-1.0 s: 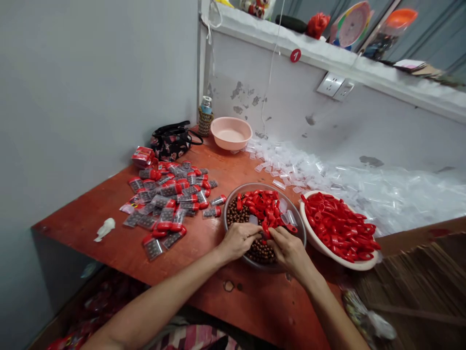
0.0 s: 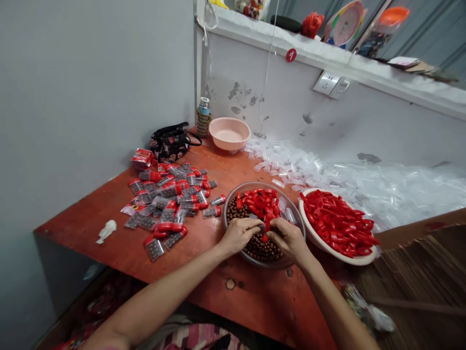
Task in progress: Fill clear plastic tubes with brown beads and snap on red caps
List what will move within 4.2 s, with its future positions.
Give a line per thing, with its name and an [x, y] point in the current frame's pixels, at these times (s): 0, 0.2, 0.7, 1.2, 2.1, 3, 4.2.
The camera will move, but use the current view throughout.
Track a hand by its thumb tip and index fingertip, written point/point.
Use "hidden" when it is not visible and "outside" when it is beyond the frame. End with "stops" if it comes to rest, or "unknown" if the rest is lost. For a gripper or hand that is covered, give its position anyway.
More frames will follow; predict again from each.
clear plastic tube: [262, 227] [264, 229] [257, 218] [256, 217] hidden hidden hidden
red plastic cap: [268, 225] [272, 227] [263, 210] [260, 208] hidden hidden hidden
left hand: [261, 228]/[267, 224] [262, 230]/[269, 225] [256, 216]/[259, 210] [256, 216]/[260, 211] [249, 223]/[253, 213] [249, 213]/[252, 205] [255, 220]/[260, 215]
right hand: [271, 231]/[268, 227] [276, 230]/[262, 209] [254, 228]/[268, 202] [255, 223]/[262, 200] [260, 224]/[259, 217] [261, 229]/[256, 232] [275, 223]/[270, 215]

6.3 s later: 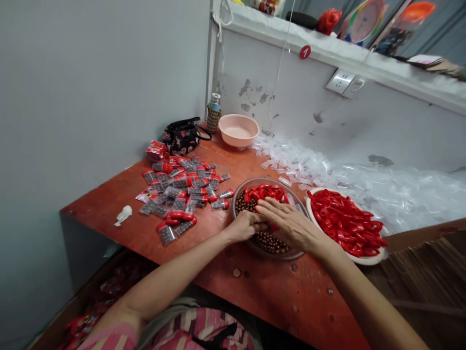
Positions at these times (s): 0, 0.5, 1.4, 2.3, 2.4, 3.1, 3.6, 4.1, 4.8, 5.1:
clear plastic tube: [265, 225] [262, 211] hidden hidden hidden hidden hidden hidden hidden hidden
red plastic cap: [273, 224] [267, 204] hidden hidden hidden hidden hidden hidden hidden hidden
clear plastic tube: hidden hidden [297, 209] [271, 221] [270, 227] [270, 213] [266, 213] stops
left hand: [266, 227]/[273, 230] [262, 212]/[265, 206] unknown
right hand: [277, 227]/[259, 208] [258, 222]/[272, 197] [301, 212]/[302, 209] [278, 223]/[272, 222] [274, 225]/[270, 229] [270, 219]/[270, 213] [274, 218]/[268, 215] [279, 213]/[275, 203] [276, 214]/[275, 210] [276, 212]/[284, 200]

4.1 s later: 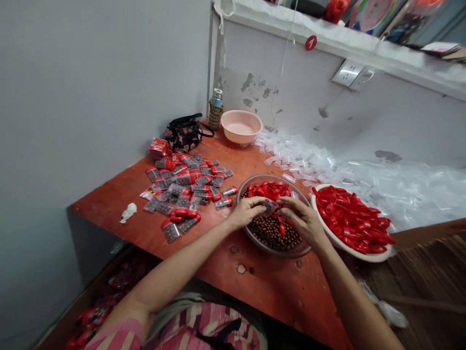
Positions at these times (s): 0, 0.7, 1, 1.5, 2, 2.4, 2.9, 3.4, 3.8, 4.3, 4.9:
clear plastic tube: [269, 208] [271, 207] [270, 207] [271, 208] [271, 212] [271, 214] [270, 213] [268, 219] [269, 212] [272, 222] [246, 190]
red plastic cap: hidden [284, 208] [286, 203] [288, 213] [276, 208] [277, 212] [276, 212] [273, 219] [274, 207] [278, 220] [253, 186]
left hand: [268, 208]/[273, 203] [268, 208]/[274, 205] [271, 210]/[274, 207] [270, 208]/[272, 206] [269, 212]/[274, 209] [270, 215]/[277, 211] [269, 214]/[276, 211] [269, 219]/[275, 217] [269, 210]/[275, 205] [273, 221]/[281, 216] [247, 190]/[249, 181]
right hand: [284, 210]/[280, 199] [280, 211]/[279, 206] [281, 208]/[289, 197] [281, 214]/[282, 208] [279, 216]/[279, 204] [284, 220]/[277, 207] [282, 220]/[277, 211] [280, 226]/[272, 217] [287, 220]/[288, 204] [281, 219]/[270, 213] [287, 197]/[290, 193]

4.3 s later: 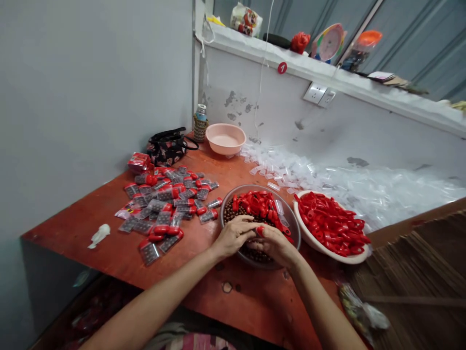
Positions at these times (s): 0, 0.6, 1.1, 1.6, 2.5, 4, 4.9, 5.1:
clear plastic tube: [255, 233] [228, 203] hidden hidden hidden hidden hidden hidden
red plastic cap: [260, 230] [235, 198] hidden hidden hidden hidden hidden hidden
clear plastic tube: hidden [278, 205] [258, 224] [251, 222] [253, 217] [259, 223] [253, 218] [255, 224]
red plastic cap: hidden hidden hidden hidden [274, 219] [267, 218] [264, 216] [263, 221]
left hand: [256, 233]/[264, 226] [229, 203]/[232, 193] [231, 216]/[241, 205] [233, 219]/[244, 205] [254, 219]/[255, 213] [255, 225]/[262, 221] [253, 217]/[255, 209] [254, 223]/[258, 215]
right hand: [262, 230]/[253, 224] [270, 207]/[273, 202] [266, 224]/[262, 224] [250, 229]/[248, 222] [276, 224]/[276, 225] [270, 225]/[268, 214] [274, 221]/[269, 209] [279, 219]/[272, 215]

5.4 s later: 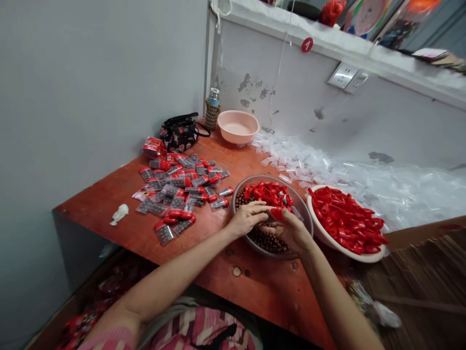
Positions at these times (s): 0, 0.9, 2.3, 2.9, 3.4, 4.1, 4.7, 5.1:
clear plastic tube: [272, 219] [225, 179] hidden hidden hidden hidden hidden hidden
red plastic cap: [277, 214] [229, 174] hidden hidden hidden hidden hidden hidden
clear plastic tube: hidden [295, 212] [257, 218] [272, 210] [275, 213] [268, 208] [269, 212] [275, 221]
left hand: [268, 216]/[275, 208] [232, 178]/[231, 167] [253, 196]/[256, 189] [267, 210]/[273, 206] [269, 217]/[276, 212] [267, 211]/[270, 202] [268, 214]/[273, 208] [271, 222]/[279, 217]
right hand: [282, 209]/[267, 208] [295, 216]/[295, 210] [260, 222]/[256, 225] [278, 216]/[278, 204] [279, 221]/[276, 220] [279, 214]/[283, 219] [279, 221]/[284, 219] [282, 227]/[283, 219]

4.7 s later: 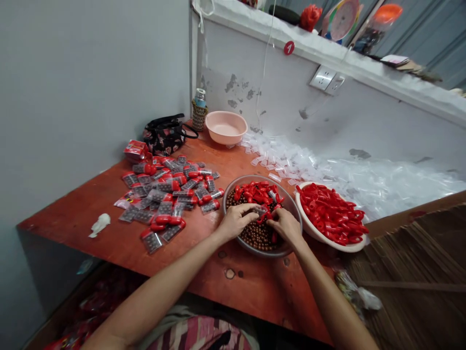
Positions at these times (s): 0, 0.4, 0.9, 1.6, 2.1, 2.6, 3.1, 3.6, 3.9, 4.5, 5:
clear plastic tube: [259, 212] [265, 221] [260, 222] [259, 227] [257, 216] [257, 216] [201, 180] hidden hidden hidden hidden
red plastic cap: [270, 216] [272, 218] [266, 220] [268, 227] [261, 207] [260, 207] [206, 174] hidden hidden hidden hidden
clear plastic tube: hidden hidden hidden hidden hidden hidden hidden [275, 193] [266, 207] [257, 214] [250, 213]
left hand: [258, 214]/[263, 207] [261, 222]/[269, 216] [260, 224]/[268, 221] [263, 230]/[266, 233] [258, 214]/[263, 211] [256, 214]/[262, 209] [208, 178]/[203, 166] [253, 207]/[257, 197] [256, 212]/[261, 202] [254, 211]/[259, 212] [244, 202]/[249, 196]
right hand: [270, 220]/[274, 218] [272, 226]/[273, 218] [267, 228]/[268, 225] [271, 231]/[254, 213] [254, 224]/[266, 200] [253, 221]/[264, 201] [274, 195]/[271, 193] [272, 195]/[273, 193] [271, 210]/[268, 203] [260, 218]/[259, 214] [249, 222]/[245, 218]

